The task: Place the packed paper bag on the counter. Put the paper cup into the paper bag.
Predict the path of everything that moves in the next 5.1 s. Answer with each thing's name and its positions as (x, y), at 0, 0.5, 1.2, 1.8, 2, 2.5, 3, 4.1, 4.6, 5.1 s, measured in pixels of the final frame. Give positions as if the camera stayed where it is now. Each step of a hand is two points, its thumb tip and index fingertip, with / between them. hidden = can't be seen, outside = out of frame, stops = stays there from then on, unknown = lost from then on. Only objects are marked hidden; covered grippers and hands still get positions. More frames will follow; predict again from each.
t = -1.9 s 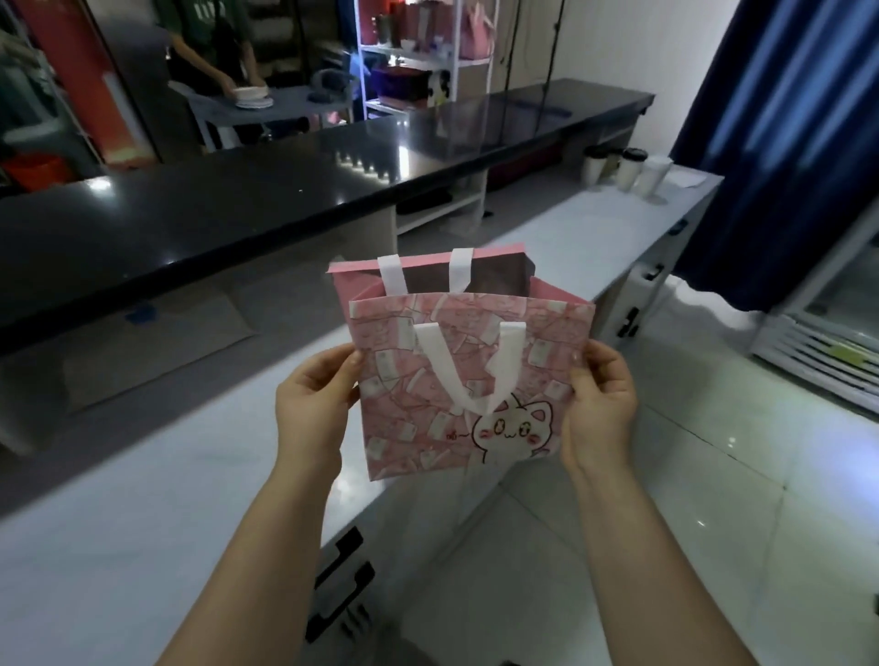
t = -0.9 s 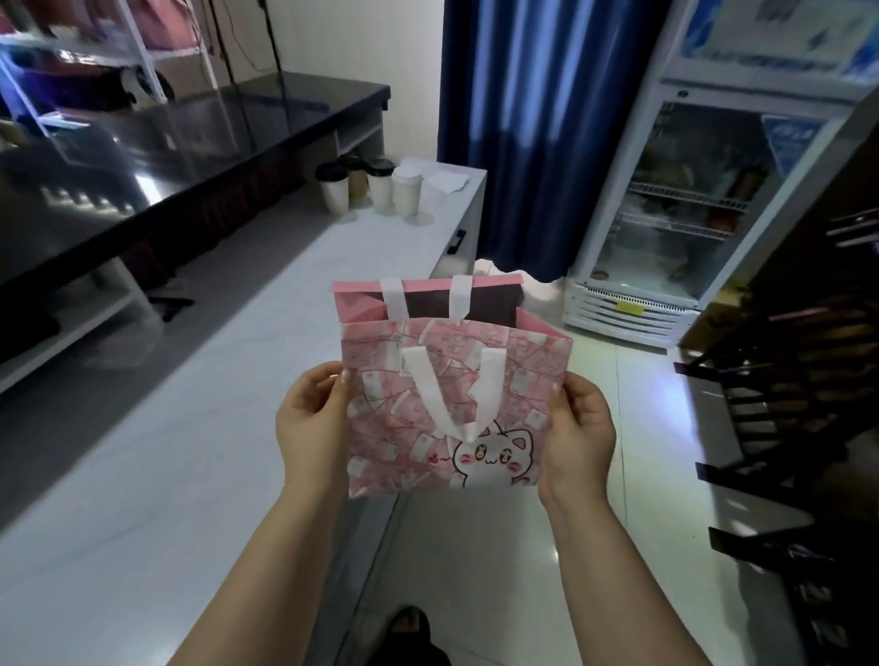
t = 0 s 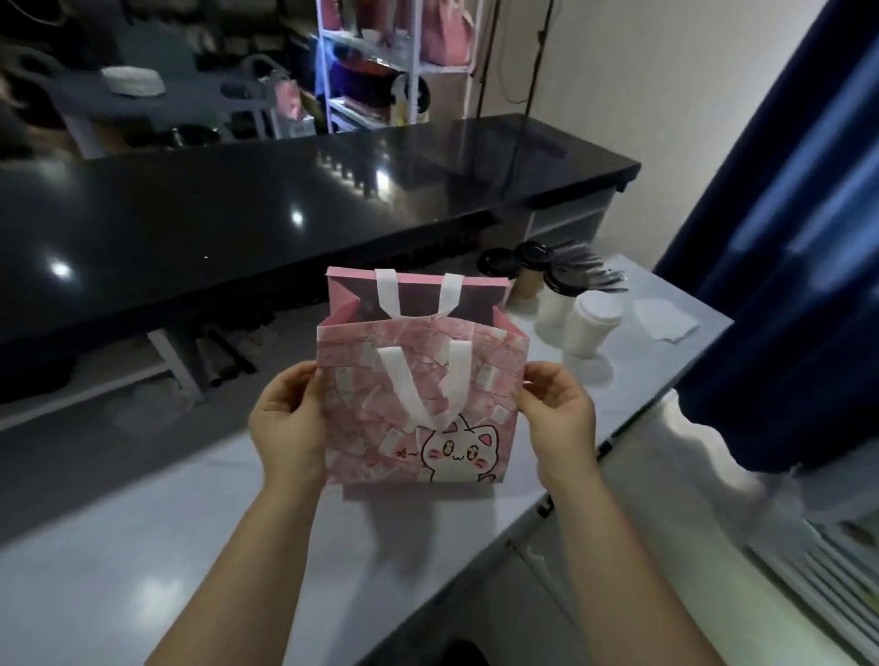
pink cat-print paper bag: (419, 384) (434, 355) (432, 353) (432, 353) (432, 353) (432, 353) (432, 353) (438, 354) (428, 362) (431, 367)
white paper cup with white lid: (592, 324) (592, 324) (592, 324) (587, 322) (565, 320) (550, 299) (508, 203) (409, 353) (394, 378) (390, 390)
left hand: (318, 369)/(323, 363) (374, 417)/(359, 396) (559, 391)/(540, 350) (605, 325)/(587, 304) (580, 319)/(565, 297) (564, 266)/(552, 244) (441, 284)/(440, 260) (425, 423)/(386, 284) (413, 415)/(361, 290) (418, 419)/(364, 294)
right hand: (507, 385)/(518, 370) (510, 352)/(523, 334) (602, 386)/(612, 349) (618, 332)/(616, 299) (585, 326)/(586, 285) (576, 305)/(571, 255) (527, 206)/(536, 147) (415, 375)/(393, 314) (395, 399)/(376, 339) (382, 406)/(367, 353)

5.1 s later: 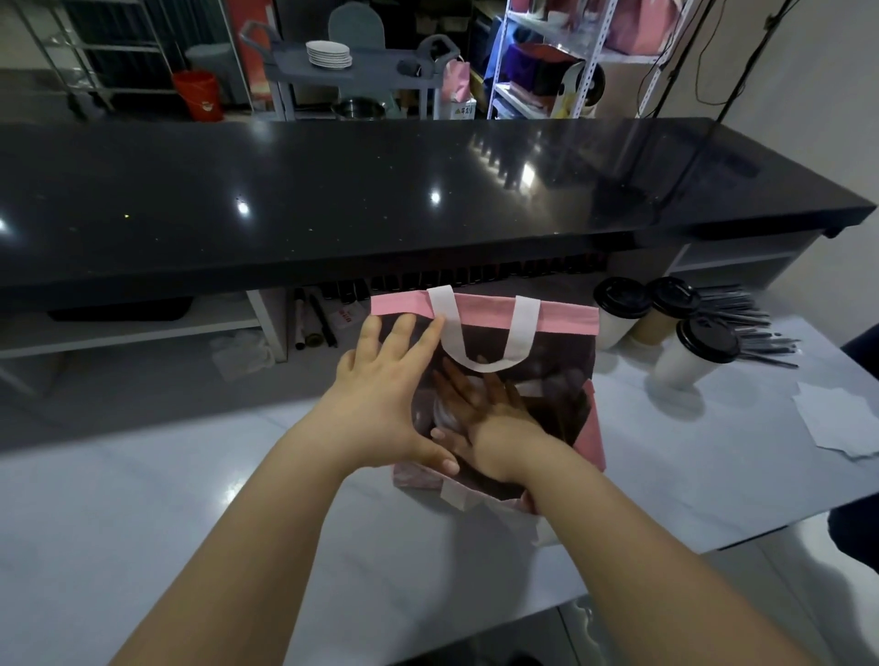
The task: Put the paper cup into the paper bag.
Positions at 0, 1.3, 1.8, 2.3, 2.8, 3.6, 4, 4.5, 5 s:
pink cat-print paper bag: (494, 405) (510, 376) (510, 376) (510, 376) (510, 376) (508, 389) (510, 395) (506, 390) (500, 377)
white paper cup with white lid: (449, 409) (492, 389) stops
white paper cup with black lid: (695, 352) (688, 352) (637, 353) (622, 299) (580, 227) (551, 370) (525, 391) (512, 403) (513, 375)
left hand: (457, 464)/(437, 307) (734, 324)/(721, 307) (703, 333)/(693, 313) (690, 252)/(688, 212) (516, 318)/(510, 287) (509, 454)/(505, 306) (521, 442)/(506, 302) (531, 444)/(512, 309) (535, 373)/(509, 289)
right hand: (431, 428)/(434, 366) (744, 347)/(734, 319) (682, 359)/(691, 312) (701, 319)/(695, 248) (638, 248)/(654, 143) (560, 387)/(542, 319) (540, 410)/(524, 345) (507, 419)/(515, 351) (514, 387)/(510, 325)

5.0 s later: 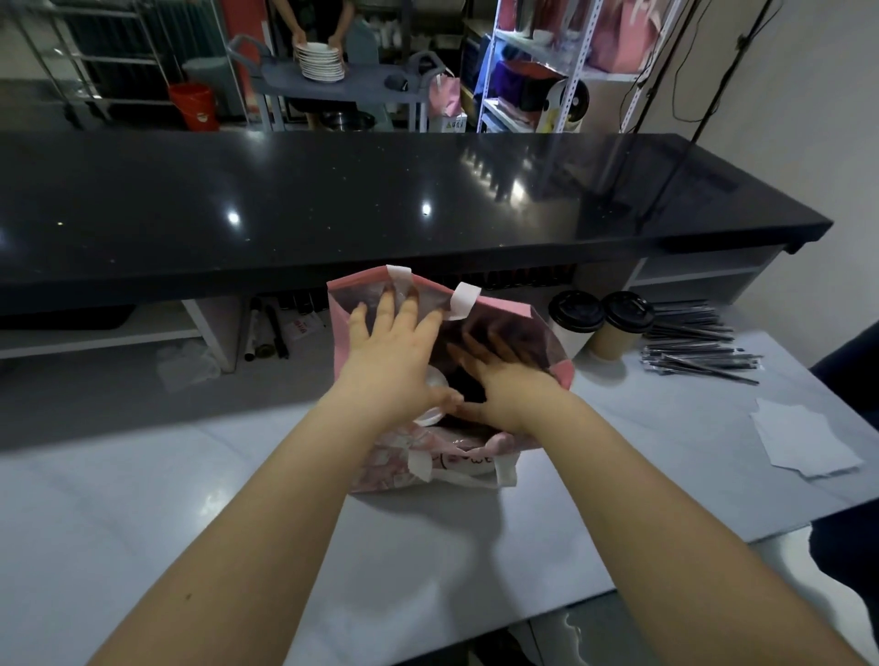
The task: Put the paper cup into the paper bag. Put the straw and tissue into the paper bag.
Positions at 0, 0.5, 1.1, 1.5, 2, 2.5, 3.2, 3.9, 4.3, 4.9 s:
pink cat-print paper bag: (446, 391) (427, 399) (427, 399) (427, 399) (427, 399) (427, 399) (427, 399) (430, 397) (450, 396) (409, 413)
bunch of wrapped black straws: hidden hidden hidden (710, 359) (683, 356) (697, 335) (622, 265) (349, 296) (401, 346) (409, 369)
left hand: (462, 388)/(440, 302) (561, 292)/(562, 267) (700, 353)/(693, 339) (678, 371)/(668, 358) (664, 365)/(657, 347) (688, 337)/(683, 315) (598, 280)/(592, 255) (404, 338)/(408, 317) (381, 355)/(355, 273) (451, 312)/(450, 274)
right hand: (448, 402)/(449, 338) (590, 313)/(583, 287) (760, 365)/(751, 343) (718, 380)/(706, 360) (689, 363)/(685, 348) (723, 340)/(721, 341) (655, 284)/(667, 288) (375, 319)/(380, 323) (431, 345)/(434, 342) (481, 333)/(471, 309)

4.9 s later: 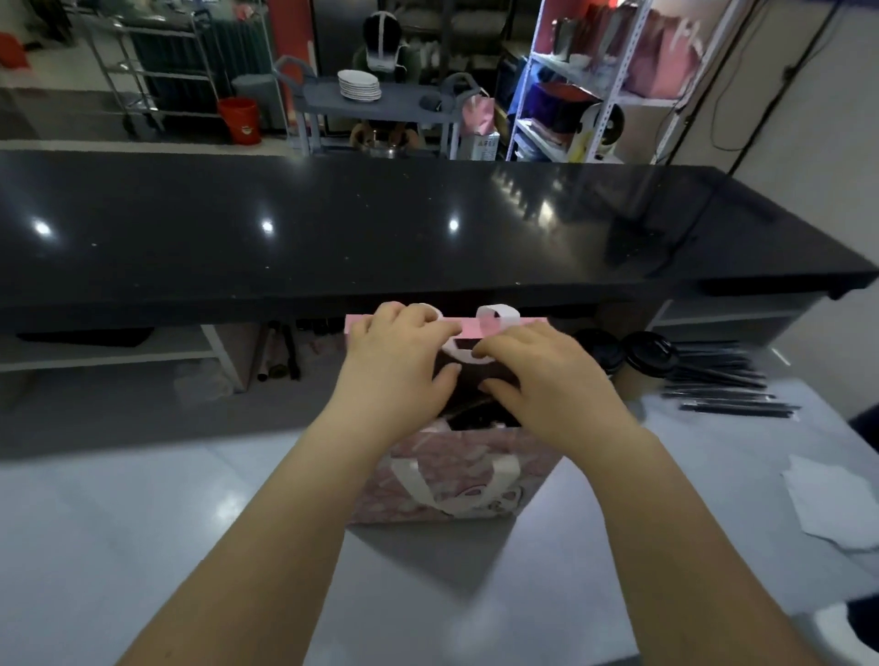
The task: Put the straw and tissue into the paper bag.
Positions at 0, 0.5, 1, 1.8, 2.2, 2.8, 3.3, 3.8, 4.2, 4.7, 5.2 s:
pink cat-print paper bag: (446, 433) (446, 433) (446, 433) (446, 433) (446, 433) (446, 433) (446, 433) (446, 433) (453, 430) (456, 430) (464, 431)
bunch of wrapped black straws: (415, 405) (420, 423) (420, 423) (420, 423) (420, 423) (420, 423) (420, 423) hidden hidden hidden hidden
white tissue: (834, 504) (834, 504) (834, 504) (819, 505) (822, 508) (849, 435) (769, 309) (526, 297) (452, 368) (447, 392) (450, 410)
left hand: (457, 359)/(459, 319) (676, 398)/(672, 374) (771, 504)/(762, 483) (797, 506)/(782, 483) (793, 486)/(778, 466) (746, 433)/(736, 405) (660, 327)/(660, 292) (401, 374)/(412, 332) (393, 395)/(396, 317) (411, 398)/(409, 310) (386, 391)/(360, 341)
right hand: (487, 382)/(479, 355) (722, 432)/(721, 406) (817, 536)/(806, 513) (846, 511)/(857, 500) (846, 512)/(855, 499) (862, 441)/(867, 410) (766, 311)/(791, 278) (517, 290)/(538, 255) (461, 338)/(442, 334) (455, 360)/(437, 328) (547, 359)/(553, 325)

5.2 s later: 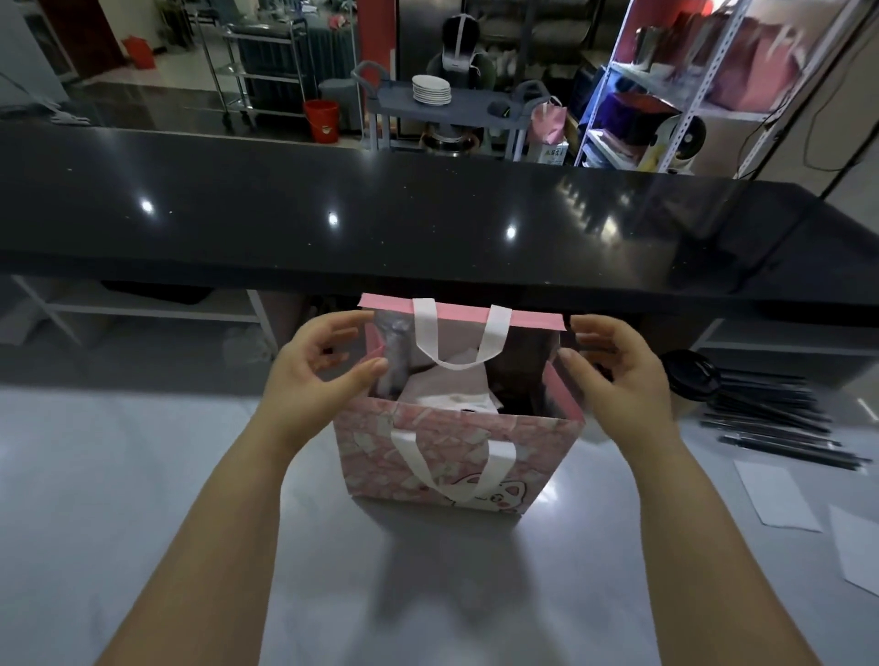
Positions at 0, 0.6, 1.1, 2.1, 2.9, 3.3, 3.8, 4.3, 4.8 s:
pink cat-print paper bag: (460, 412) (456, 432) (457, 456) (460, 460) (467, 465) stops
left hand: (388, 361)/(373, 313) (374, 408)/(377, 392) (362, 418)/(366, 408) (376, 403)/(352, 384) (406, 404)/(406, 386) (409, 406)/(405, 388) (408, 404)/(406, 387) stops
right hand: (557, 355)/(568, 322) (550, 409)/(537, 399) (557, 425)/(558, 428) (550, 400)/(561, 386) (514, 411)/(525, 379) (575, 277)/(538, 320) (592, 474)/(548, 418) (541, 433)/(539, 405) (535, 437)/(544, 409)

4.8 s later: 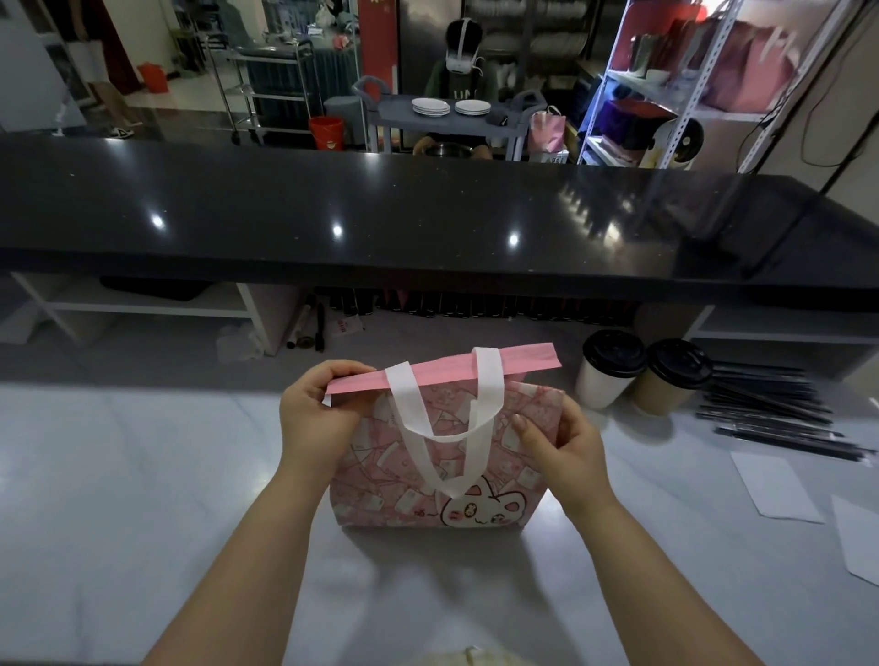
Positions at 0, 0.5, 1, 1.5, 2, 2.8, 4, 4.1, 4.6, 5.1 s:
pink cat-print paper bag: (445, 439) (443, 439) (436, 446) (434, 447) (427, 452) (434, 454) (417, 407) (419, 407) (432, 408) (435, 407)
left hand: (380, 386)/(378, 368) (374, 379)/(375, 365) (345, 399)/(351, 395) (361, 387)/(351, 368) (339, 388)/(349, 375) (391, 394)/(398, 374) (444, 468)/(412, 442) (451, 491)/(423, 460) (424, 474)/(420, 469) (419, 497)/(413, 505)
right hand: (512, 417)/(522, 390) (516, 379)/(515, 354) (512, 389)/(544, 352) (503, 397)/(513, 359) (519, 380)/(508, 369) (496, 381)/(481, 371) (457, 436)/(463, 394) (479, 446)/(479, 405) (499, 450)/(509, 448) (490, 467)/(508, 464)

